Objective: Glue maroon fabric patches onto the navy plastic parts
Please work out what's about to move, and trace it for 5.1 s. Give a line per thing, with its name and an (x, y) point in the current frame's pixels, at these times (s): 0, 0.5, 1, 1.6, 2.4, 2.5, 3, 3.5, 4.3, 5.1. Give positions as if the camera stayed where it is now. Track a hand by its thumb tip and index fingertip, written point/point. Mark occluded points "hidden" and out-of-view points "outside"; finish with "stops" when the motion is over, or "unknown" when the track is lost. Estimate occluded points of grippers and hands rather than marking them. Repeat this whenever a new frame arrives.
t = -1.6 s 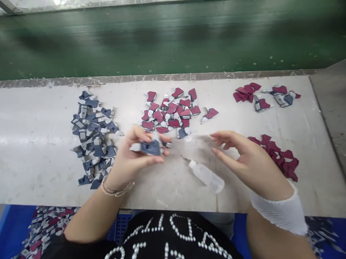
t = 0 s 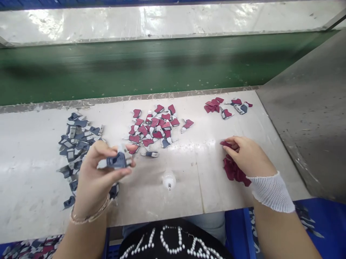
navy and white plastic part: (116, 160) (180, 216) (181, 192) (177, 187) (166, 192) (168, 194) (171, 198) (170, 202) (169, 205) (168, 194)
maroon fabric patch: hidden (218, 145) (193, 170) (199, 192) (169, 196) (171, 199) (174, 202) (173, 205) (172, 210) (171, 199)
left hand: (132, 172)/(114, 162) (182, 231)/(183, 217) (184, 197)/(184, 189) (182, 196)/(182, 186) (174, 202)/(168, 193) (176, 206)/(170, 196) (178, 213)/(174, 201) (179, 221)/(171, 204) (177, 223)/(168, 208) (172, 202)/(170, 190)
right hand: (222, 145)/(223, 143) (211, 145)/(215, 143) (193, 167)/(192, 169) (198, 194)/(192, 190) (172, 194)/(178, 201) (173, 195)/(180, 203) (176, 196)/(183, 202) (176, 200)/(180, 196) (175, 200)/(173, 210) (178, 200)/(162, 185)

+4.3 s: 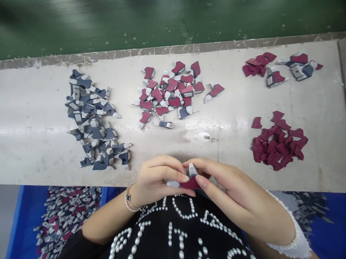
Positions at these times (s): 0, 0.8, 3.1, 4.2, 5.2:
clear glue bottle with needle tip: (198, 135) (198, 135) (198, 135) (287, 168) (267, 139)
navy and white plastic part: (188, 179) (187, 168) (156, 126) (162, 113) (162, 113)
maroon fabric patch: (190, 184) (188, 173) (156, 131) hidden hidden
navy and white plastic part: hidden hidden hidden (165, 139) (182, 151)
left hand: (195, 198)/(186, 182) (189, 175)/(187, 163) (166, 136)/(152, 138) (165, 138)/(166, 133) (185, 150)/(191, 137)
right hand: (196, 175)/(191, 184) (197, 175)/(179, 158) (217, 160)/(214, 150) (269, 174)/(249, 146) (245, 163)/(237, 138)

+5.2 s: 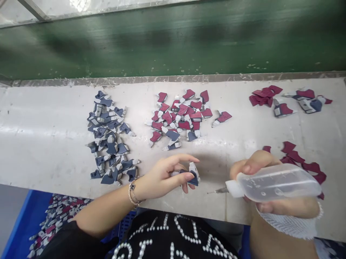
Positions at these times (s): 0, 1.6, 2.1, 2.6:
clear glue bottle with needle tip: (276, 185) (242, 212) (232, 211) (230, 218)
navy and white plastic part: (190, 176) (192, 191) stops
left hand: (193, 176)/(199, 162) (201, 216)/(194, 188) stops
right hand: (255, 201)/(246, 173) (211, 208)/(221, 198) (201, 210)/(212, 201) (201, 210)/(218, 212)

